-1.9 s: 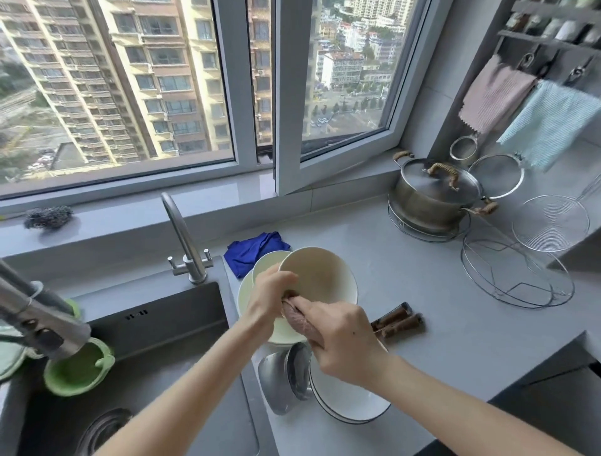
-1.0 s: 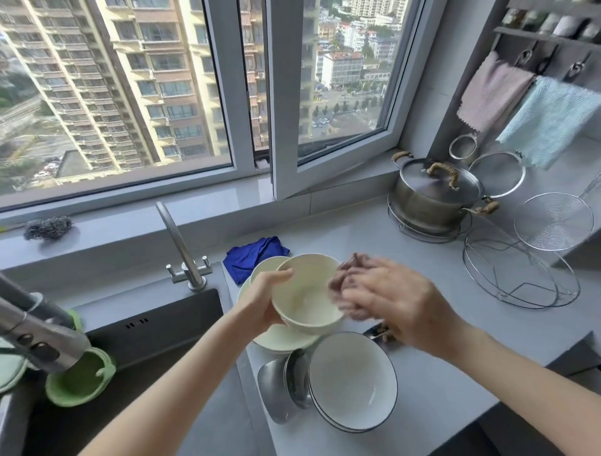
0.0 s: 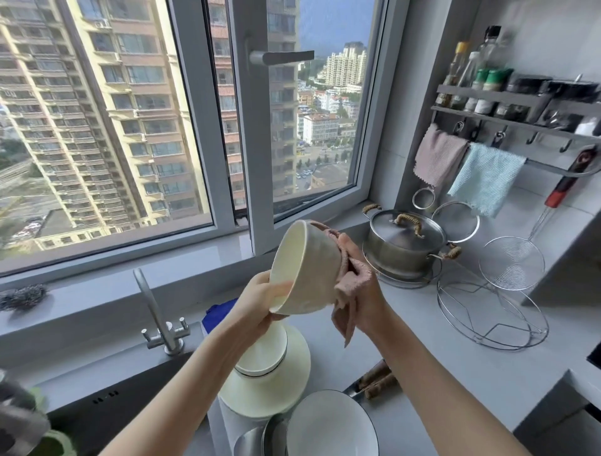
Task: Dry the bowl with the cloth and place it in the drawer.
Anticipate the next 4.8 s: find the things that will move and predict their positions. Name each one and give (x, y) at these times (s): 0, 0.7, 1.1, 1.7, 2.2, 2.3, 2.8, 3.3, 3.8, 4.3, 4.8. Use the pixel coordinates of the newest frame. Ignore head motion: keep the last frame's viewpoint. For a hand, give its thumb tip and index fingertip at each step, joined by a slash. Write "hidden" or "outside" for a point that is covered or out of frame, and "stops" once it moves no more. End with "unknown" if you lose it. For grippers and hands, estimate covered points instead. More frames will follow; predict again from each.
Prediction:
cream ceramic bowl: (304, 269) (289, 260) (346, 326) outside outside outside hidden hidden hidden hidden hidden
pink dish cloth: (348, 291) (326, 282) (374, 332) outside hidden hidden hidden hidden hidden hidden hidden
left hand: (295, 290)/(296, 288) (262, 269)/(263, 260) (318, 289)/(314, 288) outside outside outside unknown
right hand: (336, 239)/(309, 233) (310, 263)/(336, 233) (378, 303)/(370, 283) outside unknown

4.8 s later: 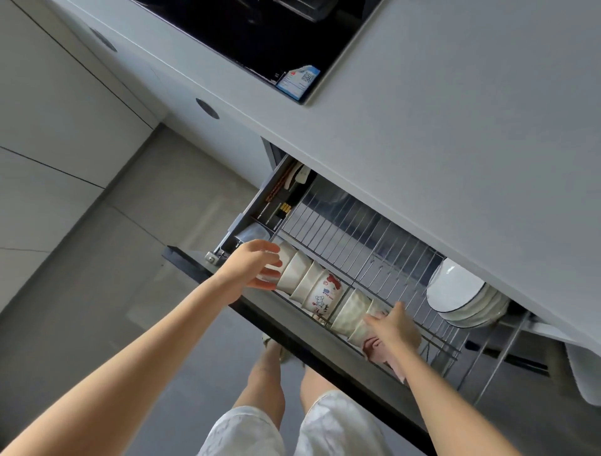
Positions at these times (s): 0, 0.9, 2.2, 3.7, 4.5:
pink dish cloth: (379, 353) outside outside outside outside
left hand: (278, 258)/(282, 249) outside outside outside outside
right hand: (363, 312)/(390, 314) outside outside outside outside

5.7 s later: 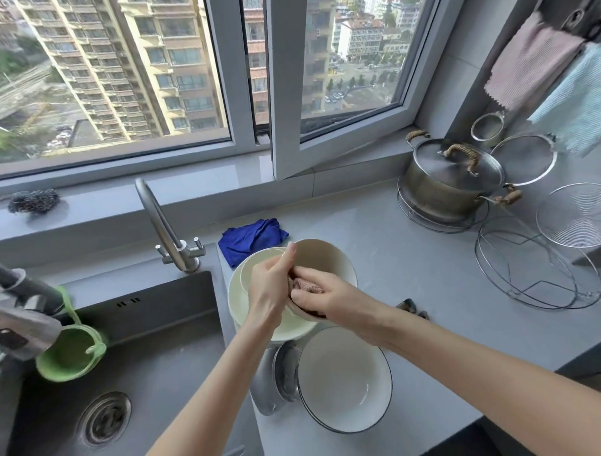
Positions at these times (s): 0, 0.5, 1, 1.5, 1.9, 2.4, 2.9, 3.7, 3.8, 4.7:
cream ceramic bowl: (323, 270) (317, 291) (326, 290) (336, 285) (342, 277) (310, 267) (325, 211) (365, 170) (377, 178) outside
pink dish cloth: (304, 287) (332, 310) (321, 329) (321, 315) (349, 293) (342, 266) (345, 211) (392, 225) (404, 233) outside
left hand: (295, 243)/(290, 273) (325, 255)/(327, 276) (333, 266)/(334, 275) (322, 270)/(326, 275) (337, 264)/(346, 258) (295, 272)/(301, 267) (332, 253)/(341, 251) (358, 185)/(347, 179) (366, 175)/(353, 168) outside
right hand: (286, 294)/(272, 281) (328, 329)/(317, 322) (326, 325)/(306, 321) (322, 326)/(303, 302) (342, 307)/(328, 303) (363, 262)/(338, 266) (334, 230)/(320, 209) (428, 147)/(376, 167) (445, 162)/(396, 169) outside

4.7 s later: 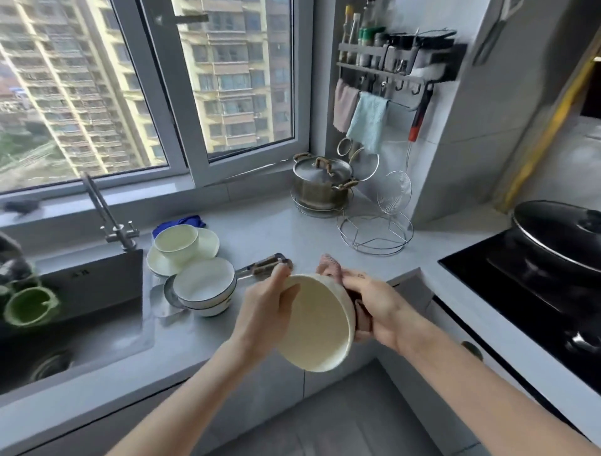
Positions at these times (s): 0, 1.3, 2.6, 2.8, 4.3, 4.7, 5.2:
pink dish cloth: (346, 293) hidden hidden hidden outside (225, 345) (235, 223)
left hand: (295, 287)/(298, 277) outside outside outside outside (248, 387)/(257, 364) (173, 277)/(170, 283)

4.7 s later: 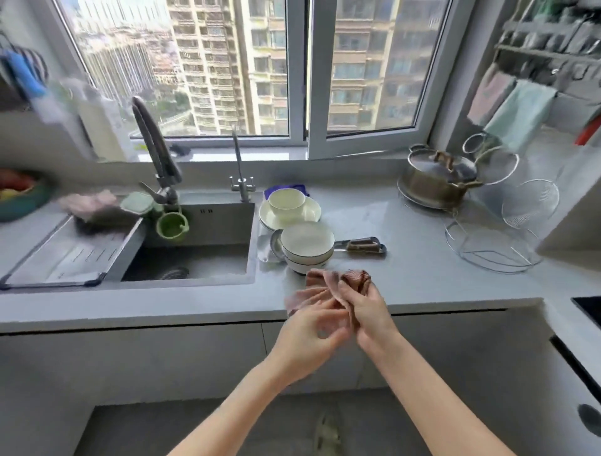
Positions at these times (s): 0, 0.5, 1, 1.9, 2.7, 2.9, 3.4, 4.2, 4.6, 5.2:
cream ceramic bowl: (287, 204) (287, 204) (287, 203) (282, 184) (281, 184) (275, 180) (296, 178) (307, 168) (291, 187) (286, 183)
pink dish cloth: (329, 291) (349, 192) (328, 182) (299, 159) (296, 155) (284, 171) (275, 178) (299, 179) (280, 193) (277, 194)
left hand: (348, 330)/(356, 316) (281, 229)/(278, 233) (274, 211)/(274, 209) (281, 161)/(279, 180) (277, 155)/(280, 177) (282, 147)/(289, 172) (285, 156)/(291, 168) (293, 165)/(301, 170) (289, 166)/(296, 184) (279, 171)/(285, 179)
right hand: (333, 285)/(334, 279) (350, 179)/(353, 171) (331, 173)/(334, 167) (295, 152)/(300, 151) (295, 143)/(294, 145) (293, 163)/(296, 132) (264, 173)/(264, 170) (298, 186)/(290, 179) (281, 196)/(276, 194) (280, 194)/(278, 197)

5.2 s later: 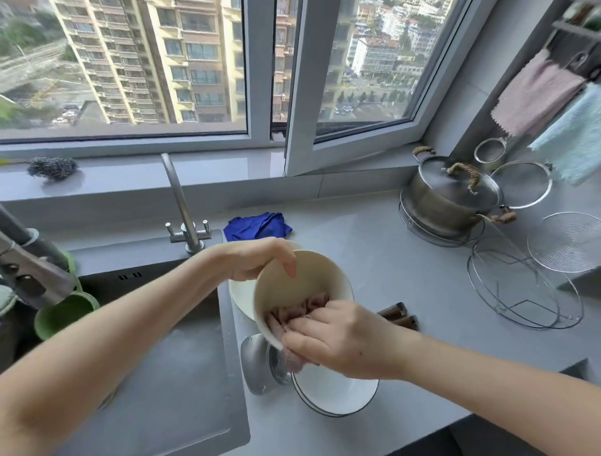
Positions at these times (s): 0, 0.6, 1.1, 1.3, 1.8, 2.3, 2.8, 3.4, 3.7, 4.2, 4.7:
cream ceramic bowl: (302, 290) (300, 266) (288, 237) (310, 208) (344, 199) (351, 205) (396, 265) outside outside outside hidden
pink dish cloth: (293, 324) (306, 292) (327, 243) (339, 226) (398, 194) (399, 212) (497, 241) outside outside outside hidden
left hand: (293, 280)/(296, 276) (290, 260)/(305, 258) (283, 272)/(294, 264) (318, 255)/(314, 257) (340, 215)/(337, 215) (340, 253)/(364, 241) (378, 281)/(380, 253) outside outside outside unknown
right hand: (301, 327)/(295, 329) (313, 298)/(299, 298) (334, 256)/(329, 234) (319, 234)/(325, 209) (396, 161)/(381, 169) (370, 242)/(403, 177) (507, 245)/(487, 234) outside outside outside unknown

